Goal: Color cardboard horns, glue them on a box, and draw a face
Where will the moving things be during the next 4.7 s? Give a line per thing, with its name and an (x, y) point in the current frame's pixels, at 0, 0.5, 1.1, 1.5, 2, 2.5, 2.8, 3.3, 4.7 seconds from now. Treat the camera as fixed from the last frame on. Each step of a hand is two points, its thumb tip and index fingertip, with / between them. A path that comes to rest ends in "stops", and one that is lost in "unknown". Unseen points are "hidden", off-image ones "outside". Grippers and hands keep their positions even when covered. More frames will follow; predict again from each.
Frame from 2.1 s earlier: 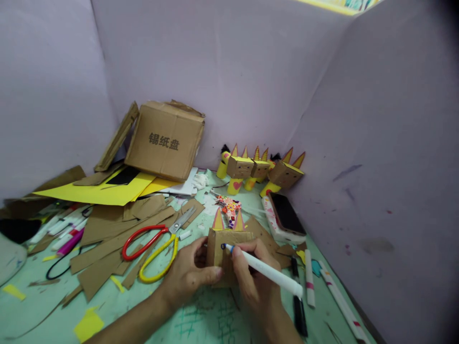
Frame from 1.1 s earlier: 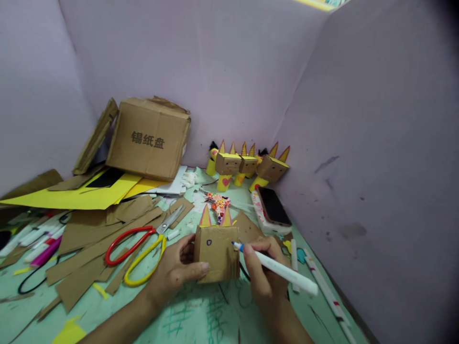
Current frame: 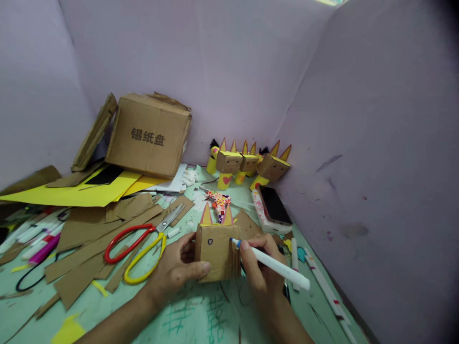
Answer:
white marker with blue tip: (272, 263) (272, 259) (273, 260) (286, 260) (271, 258) stops
right hand: (244, 242)/(246, 254) (245, 243)/(247, 256) (245, 240)/(247, 252) (256, 240)/(255, 250) (244, 240)/(245, 250) stops

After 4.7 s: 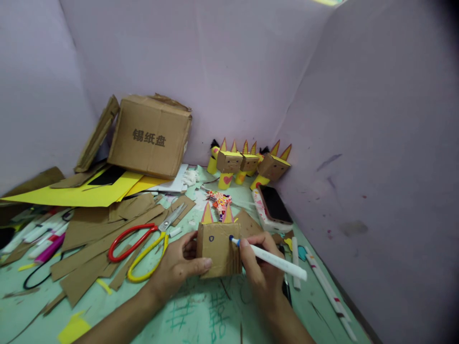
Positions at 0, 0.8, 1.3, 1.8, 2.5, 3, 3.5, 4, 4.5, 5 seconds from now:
white marker with blue tip: (270, 258) (255, 268) (253, 267) (254, 266) (251, 264) (252, 264) (252, 263) (251, 262) (307, 255) (279, 254)
right hand: (243, 239)/(245, 251) (227, 247)/(229, 255) (225, 247)/(226, 256) (225, 246)/(227, 255) (224, 244)/(225, 252) (224, 244)/(225, 253) (225, 243)/(226, 252) (224, 245)/(225, 252) (276, 232)/(275, 241) (252, 236)/(252, 245)

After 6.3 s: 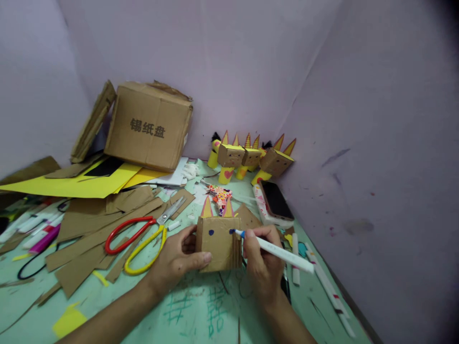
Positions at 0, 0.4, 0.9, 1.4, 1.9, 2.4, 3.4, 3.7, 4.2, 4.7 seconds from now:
white marker with blue tip: (275, 250) (274, 251) (272, 252) (273, 252) (275, 250) (276, 249) (275, 254) (276, 257) (297, 242) (300, 251)
right hand: (249, 230)/(249, 241) (247, 232)/(248, 242) (246, 233)/(246, 243) (246, 233)/(247, 245) (247, 232)/(249, 244) (249, 230)/(251, 242) (248, 235)/(250, 247) (246, 234)/(248, 246) (279, 217)/(266, 221) (279, 226)/(256, 232)

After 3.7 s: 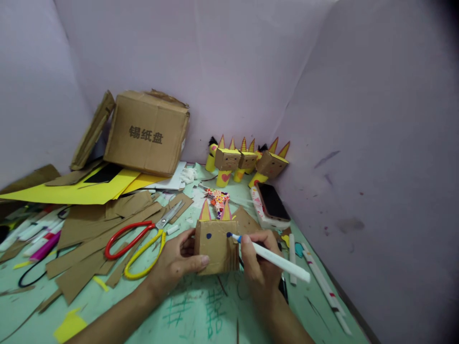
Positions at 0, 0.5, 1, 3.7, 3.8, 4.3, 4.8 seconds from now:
white marker with blue tip: (272, 257) (291, 243) (293, 251) (274, 178) (256, 161) (230, 160) (261, 170)
yellow cardboard toy animal with pink spots: (224, 161) (224, 161) (224, 161) (224, 161) (224, 161) (221, 160) (232, 167)
right hand: (243, 236)/(245, 247) (273, 218)/(262, 222) (273, 227)/(252, 233) (249, 175)/(263, 163) (236, 161)/(252, 150) (219, 159)/(237, 149) (243, 174)/(256, 155)

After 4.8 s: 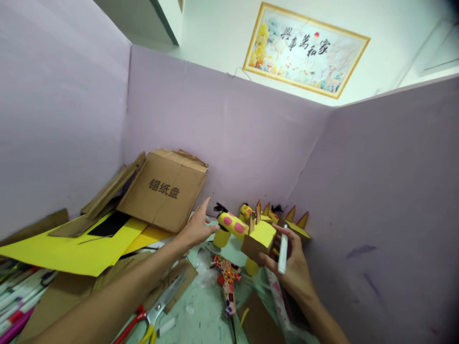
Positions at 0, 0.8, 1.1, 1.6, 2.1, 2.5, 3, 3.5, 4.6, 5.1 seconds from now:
white marker with blue tip: (283, 252) (287, 258) (289, 252) (260, 232) (256, 234) (359, 327) outside outside outside outside
cardboard box head with horns: outside outside outside outside outside outside outside outside outside (208, 339)
yellow cardboard toy animal with pink spots: (247, 236) (249, 241) (249, 236) (239, 222) stops
left hand: (217, 226)/(209, 199) (225, 218)/(224, 212) (220, 210)/(219, 203) (208, 254)/(214, 257) (204, 296)/(210, 299) outside/(187, 332) outside outside outside/(186, 322) unknown
right hand: (261, 252)/(275, 229) (266, 261)/(279, 234) (267, 254)/(280, 230) (246, 230)/(260, 216) (249, 231)/(259, 219) (322, 283)/(307, 272) outside outside/(265, 324) outside outside

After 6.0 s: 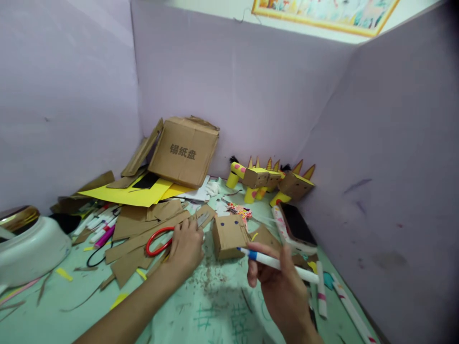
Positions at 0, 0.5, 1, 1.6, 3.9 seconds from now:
white marker with blue tip: (278, 265) (297, 267) (279, 274) (264, 277) (327, 301)
white marker cap: hidden (219, 254) (228, 265) (230, 279) hidden
left hand: (201, 241)/(206, 241) (220, 255)/(226, 256) (226, 267)/(235, 267) (228, 281)/(237, 278) (216, 260)/(198, 277)
right hand: (281, 244)/(247, 246) (285, 245)/(275, 263) (268, 252)/(259, 274) (256, 255)/(247, 279) (326, 287)/(322, 298)

